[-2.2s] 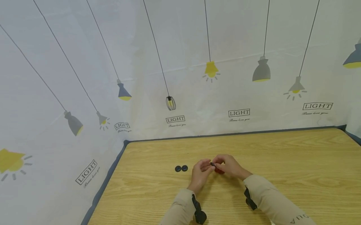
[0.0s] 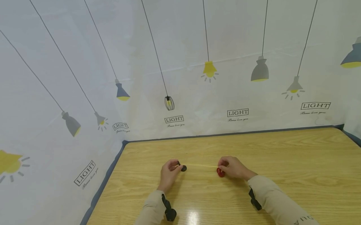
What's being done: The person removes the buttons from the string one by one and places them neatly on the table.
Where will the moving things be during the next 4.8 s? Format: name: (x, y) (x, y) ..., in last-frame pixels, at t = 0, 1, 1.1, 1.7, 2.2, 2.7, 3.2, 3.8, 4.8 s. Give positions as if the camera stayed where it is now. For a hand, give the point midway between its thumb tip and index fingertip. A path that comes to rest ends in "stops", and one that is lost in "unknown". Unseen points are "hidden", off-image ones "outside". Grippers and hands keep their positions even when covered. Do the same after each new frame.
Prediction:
black button: (179, 164) (171, 168) stops
yellow string: (200, 166) (198, 170) (198, 170) (198, 170) (198, 170) (200, 170) (210, 172) (213, 168) (212, 166)
left hand: (181, 161) (173, 165) (173, 165) (172, 166) (170, 161) (188, 160) (206, 161) (212, 165) (208, 160)

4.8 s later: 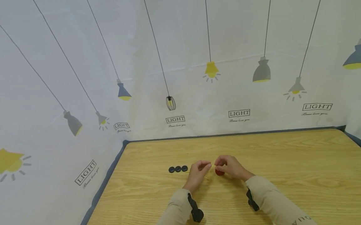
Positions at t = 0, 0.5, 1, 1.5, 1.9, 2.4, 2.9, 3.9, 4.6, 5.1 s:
yellow string: (213, 166) (212, 177) (210, 178) (208, 177) stops
right hand: (214, 163) (214, 164) (216, 166) (214, 170) (215, 170) (216, 171) (215, 170) (214, 168) stops

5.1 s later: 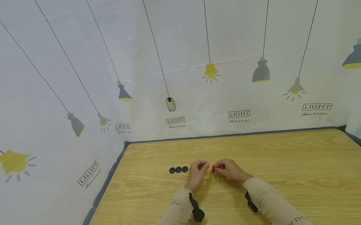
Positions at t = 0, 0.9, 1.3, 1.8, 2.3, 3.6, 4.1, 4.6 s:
red button: (213, 169) (213, 166) (211, 166) (205, 166) (196, 164) (175, 171) (167, 170) (165, 171)
red button: hidden hidden hidden (227, 175) (233, 174) (238, 174) stops
yellow string: (208, 176) (212, 178) (212, 178) (213, 168) (210, 166) (207, 171) stops
left hand: (208, 160) (212, 163) (211, 164) (206, 162) (197, 161) (178, 168) (170, 167) (167, 167)
right hand: (213, 167) (212, 164) (214, 165) (220, 165) (225, 165) (229, 165) stops

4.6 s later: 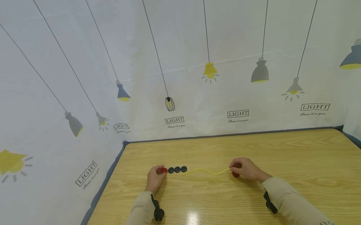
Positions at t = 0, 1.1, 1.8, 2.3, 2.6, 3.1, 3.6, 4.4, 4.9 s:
red button: (236, 174) (232, 174) (226, 173) (224, 175) (223, 175) (222, 175) (222, 173) (219, 174) (220, 169)
yellow string: (206, 171) (206, 171) (209, 172) (215, 172) (215, 172) (214, 175) stops
left hand: (166, 167) (172, 162) (203, 165) (217, 167) (216, 167) (214, 165) (213, 165) (217, 168) (216, 163)
right hand: (228, 166) (225, 164) (219, 164) stops

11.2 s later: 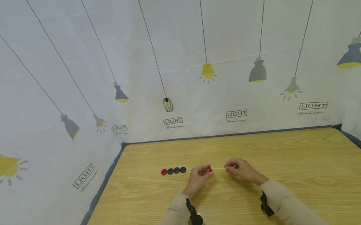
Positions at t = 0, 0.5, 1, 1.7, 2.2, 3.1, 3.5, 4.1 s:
red button: (210, 169) (201, 168) (188, 169) (180, 175) (178, 176) (157, 172) stops
yellow string: (217, 169) (215, 168) (213, 169) (213, 171) (217, 174) (223, 173) (225, 173) (226, 173)
left hand: (211, 166) (202, 165) (191, 166) (183, 171) (180, 173) (161, 169) stops
right hand: (224, 165) (230, 165) (236, 165) (242, 165) (245, 165) (252, 166) stops

